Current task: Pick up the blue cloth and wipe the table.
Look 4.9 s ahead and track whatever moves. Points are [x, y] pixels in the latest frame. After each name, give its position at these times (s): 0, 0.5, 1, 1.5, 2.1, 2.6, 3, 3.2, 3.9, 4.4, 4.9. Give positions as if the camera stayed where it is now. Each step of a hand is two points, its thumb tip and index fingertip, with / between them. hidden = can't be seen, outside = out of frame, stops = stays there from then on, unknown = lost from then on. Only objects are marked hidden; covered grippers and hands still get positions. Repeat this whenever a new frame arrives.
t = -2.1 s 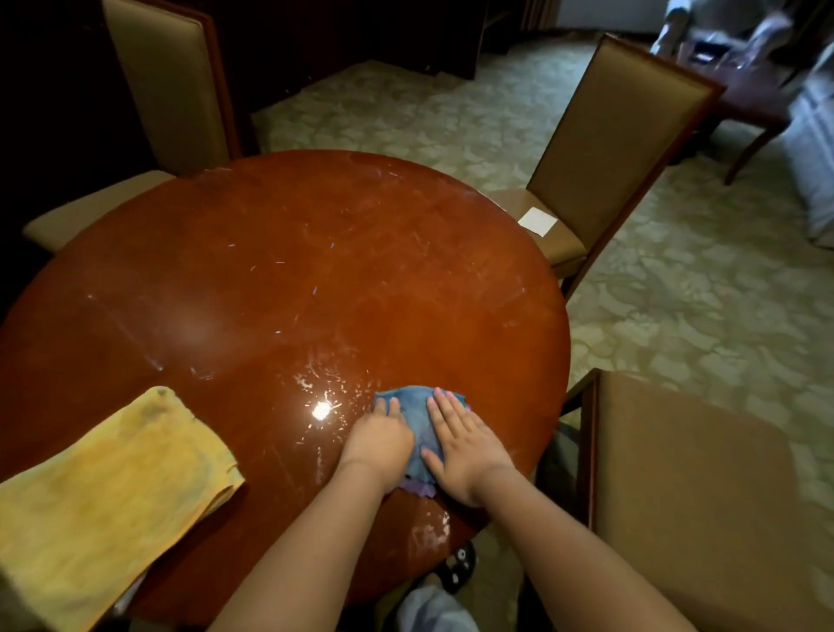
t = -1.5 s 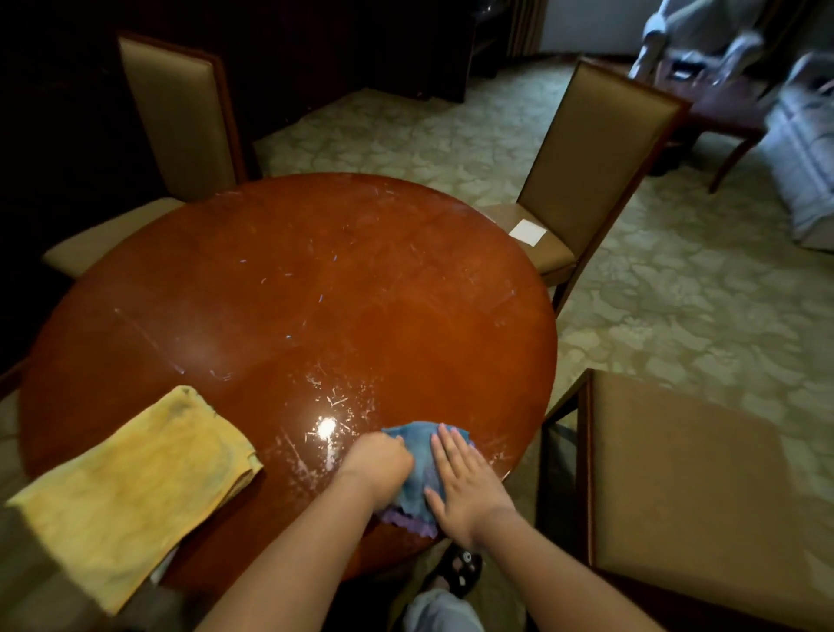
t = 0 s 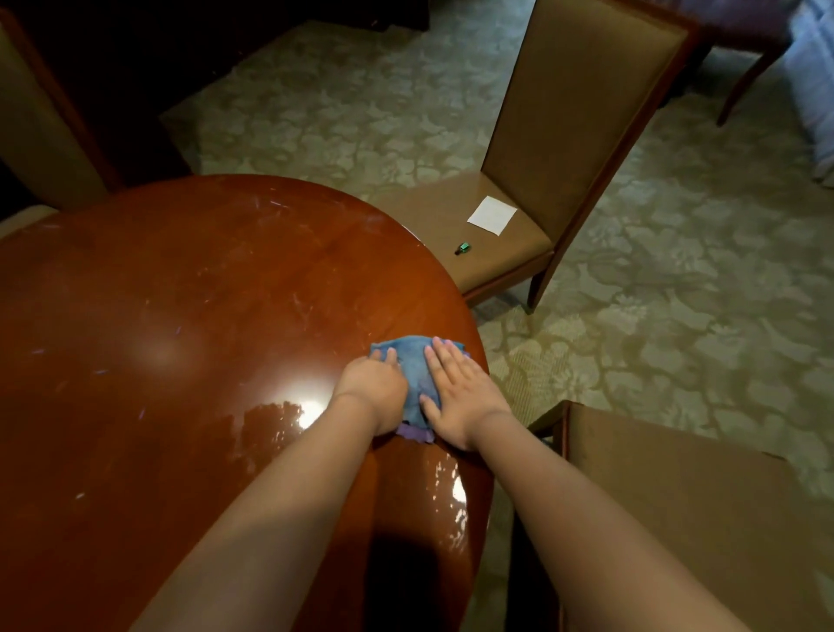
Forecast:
blue cloth with purple edge: [416, 383] [425, 453] [427, 532] [420, 376] [407, 345] [382, 382] [376, 372] [377, 373] [401, 477] [372, 623] outside
left hand: [400, 400]/[401, 352] [402, 465]/[413, 411] [399, 543]/[415, 474] [405, 398]/[401, 347] [392, 356]/[395, 317] [364, 401]/[367, 352] [364, 396]/[365, 347] [364, 391]/[364, 345] [376, 502]/[387, 432] outside/[365, 547] outside/[267, 618]
right hand: [419, 389]/[431, 339] [428, 462]/[443, 404] [427, 575]/[445, 462] [429, 380]/[426, 330] [412, 350]/[419, 304] [386, 390]/[392, 341] [382, 378]/[382, 330] [382, 379]/[382, 331] [407, 501]/[412, 421] outside/[388, 544] outside/[297, 603]

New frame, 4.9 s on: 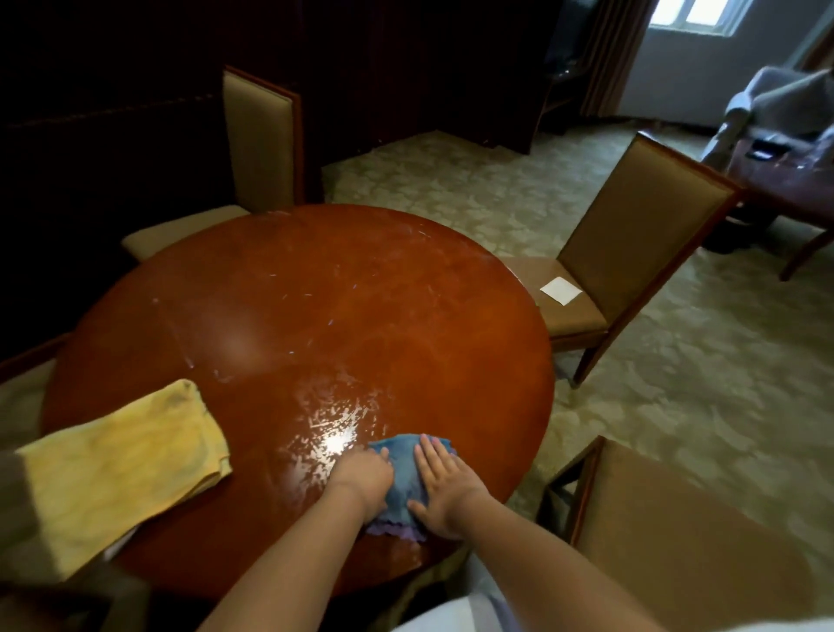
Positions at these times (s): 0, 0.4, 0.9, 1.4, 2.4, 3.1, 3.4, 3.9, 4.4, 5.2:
blue cloth with purple edge: [403, 481] [355, 467] [345, 450] [340, 443] [367, 402] [399, 387] [403, 383] [477, 384] [447, 358] [451, 347]
left hand: [391, 487]/[395, 444] [333, 474]/[332, 448] [324, 454]/[324, 437] [320, 449]/[324, 417] [355, 409]/[338, 387] [397, 396]/[371, 372] [405, 393]/[378, 373] [485, 397]/[446, 378] [445, 372]/[415, 353] [453, 364]/[421, 344]
right hand: [405, 495]/[415, 441] [358, 479]/[360, 426] [348, 466]/[345, 413] [341, 459]/[339, 405] [382, 411]/[355, 373] [413, 394]/[384, 358] [418, 392]/[388, 356] [496, 387]/[449, 358] [466, 361]/[427, 331] [479, 341]/[428, 325]

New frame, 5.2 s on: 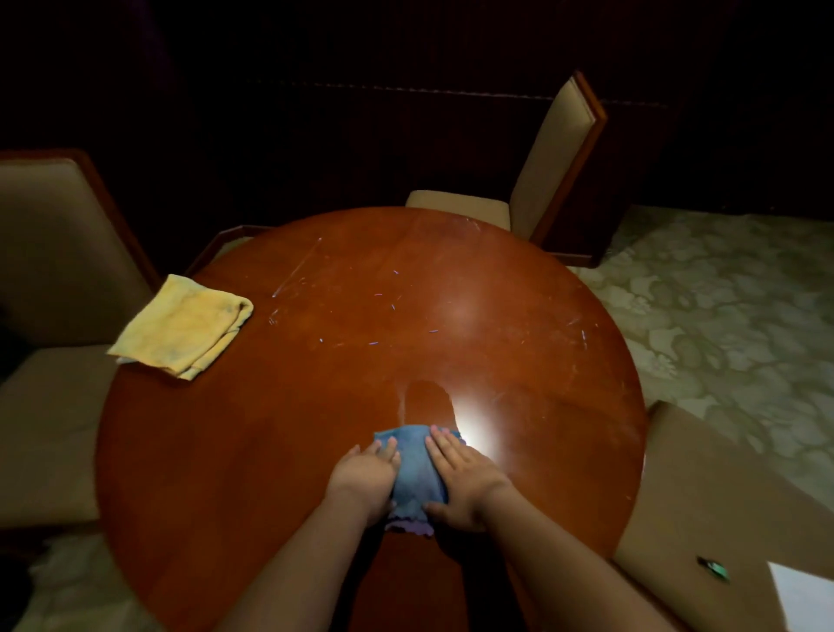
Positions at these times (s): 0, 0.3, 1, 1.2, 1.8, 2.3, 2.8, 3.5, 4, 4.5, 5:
blue cloth with purple edge: [414, 476] [446, 525] [484, 476] [482, 444] [478, 416] [456, 449] [460, 393] [499, 511] [401, 586] [372, 618] [489, 579]
left hand: [398, 493]/[403, 439] [429, 541]/[434, 479] [455, 489]/[468, 440] [457, 461]/[470, 413] [458, 431]/[468, 390] [439, 455]/[449, 417] [440, 402]/[451, 369] [467, 525]/[483, 466] [377, 615]/[385, 535] outside/[351, 561] [460, 602]/[468, 523]
right hand: [421, 504]/[429, 429] [462, 566]/[462, 473] [496, 488]/[499, 431] [494, 456]/[494, 403] [484, 427]/[490, 383] [458, 462]/[470, 410] [464, 405]/[474, 362] [512, 545]/[517, 466] outside/[412, 519] outside/[376, 548] outside/[498, 520]

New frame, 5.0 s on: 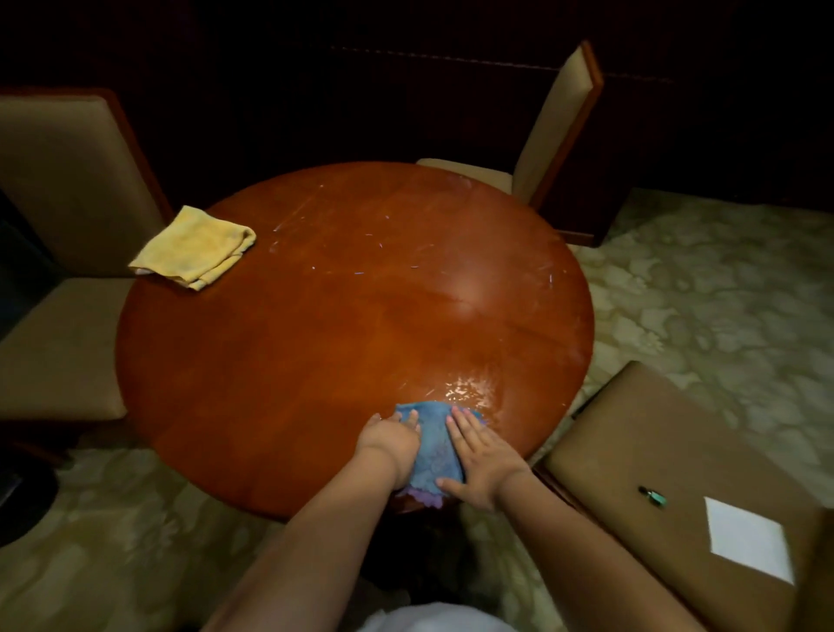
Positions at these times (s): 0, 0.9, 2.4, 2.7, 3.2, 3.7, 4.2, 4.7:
blue cloth with purple edge: [433, 450] [480, 448] [516, 418] [533, 386] [552, 343] [517, 409] [489, 414] [502, 340]
left hand: [408, 469]/[423, 414] [465, 479]/[478, 408] [508, 410]/[520, 374] [526, 376]/[536, 346] [544, 347]/[550, 315] [510, 415]/[519, 367] [481, 427]/[493, 372] [495, 349]/[498, 313]
right hand: [432, 484]/[447, 409] [486, 456]/[499, 447] [513, 428]/[538, 416] [532, 392]/[548, 382] [555, 342]/[569, 320] [512, 418]/[532, 403] [486, 424]/[501, 429] [508, 336]/[520, 313]

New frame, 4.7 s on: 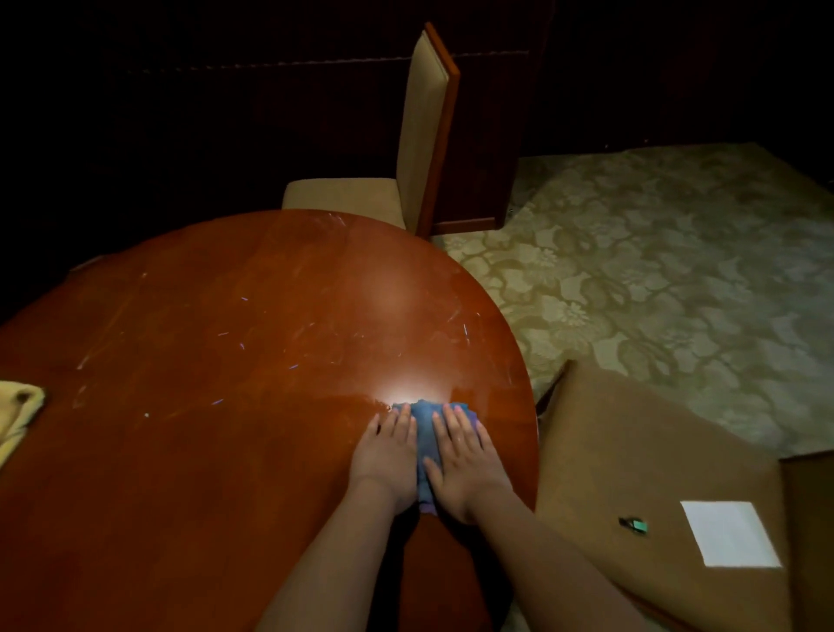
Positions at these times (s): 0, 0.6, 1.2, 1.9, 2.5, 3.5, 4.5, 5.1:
blue cloth with purple edge: [427, 451] [388, 501] [366, 610] outside outside [469, 424] [464, 358] [455, 424]
left hand: [422, 461]/[414, 405] [380, 524]/[372, 454] outside/[348, 549] outside/[329, 588] outside/[343, 602] [461, 439]/[457, 384] [461, 378]/[448, 331] [455, 450]/[442, 386]
right hand: [432, 459]/[440, 404] [386, 501]/[414, 445] [373, 609]/[393, 539] outside/[372, 577] outside/[393, 601] [469, 432]/[483, 407] [472, 358]/[475, 323] [452, 421]/[466, 431]

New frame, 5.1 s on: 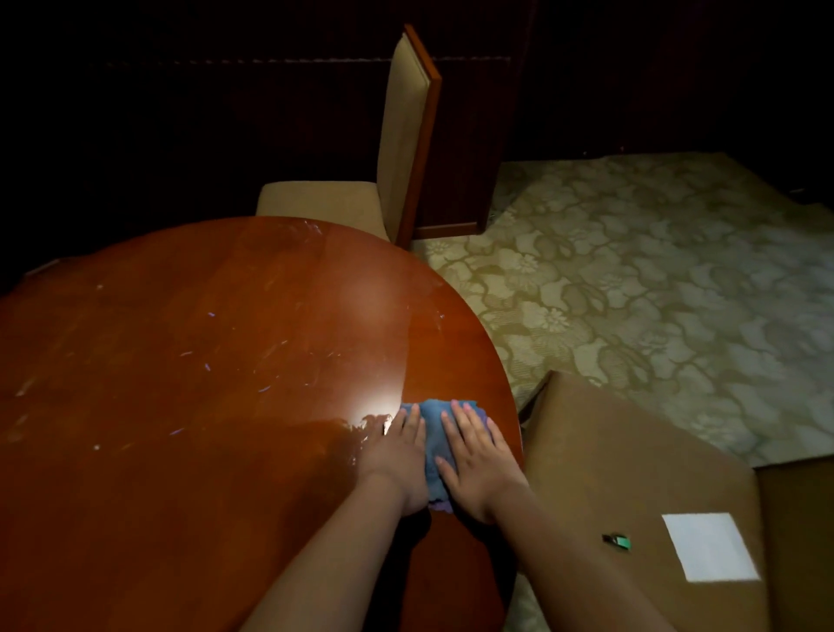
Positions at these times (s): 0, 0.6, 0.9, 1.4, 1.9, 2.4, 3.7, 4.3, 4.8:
blue cloth with purple edge: [437, 450] [433, 326] [440, 342] [461, 486] [367, 562] [353, 444] [376, 392] [362, 563] [385, 601]
left hand: [437, 479]/[423, 408] [436, 342]/[421, 300] [441, 364]/[425, 315] [455, 518]/[448, 438] [371, 610]/[355, 507] [359, 477]/[338, 405] [377, 412]/[354, 364] [352, 588]/[335, 511] [372, 620]/[361, 530]
right hand: [434, 447]/[448, 454] [430, 324]/[436, 294] [442, 340]/[449, 311] [471, 502]/[489, 442] [366, 580]/[398, 505] [345, 448]/[369, 394] [378, 389]/[387, 351] [373, 594]/[383, 490] [383, 617]/[406, 532]

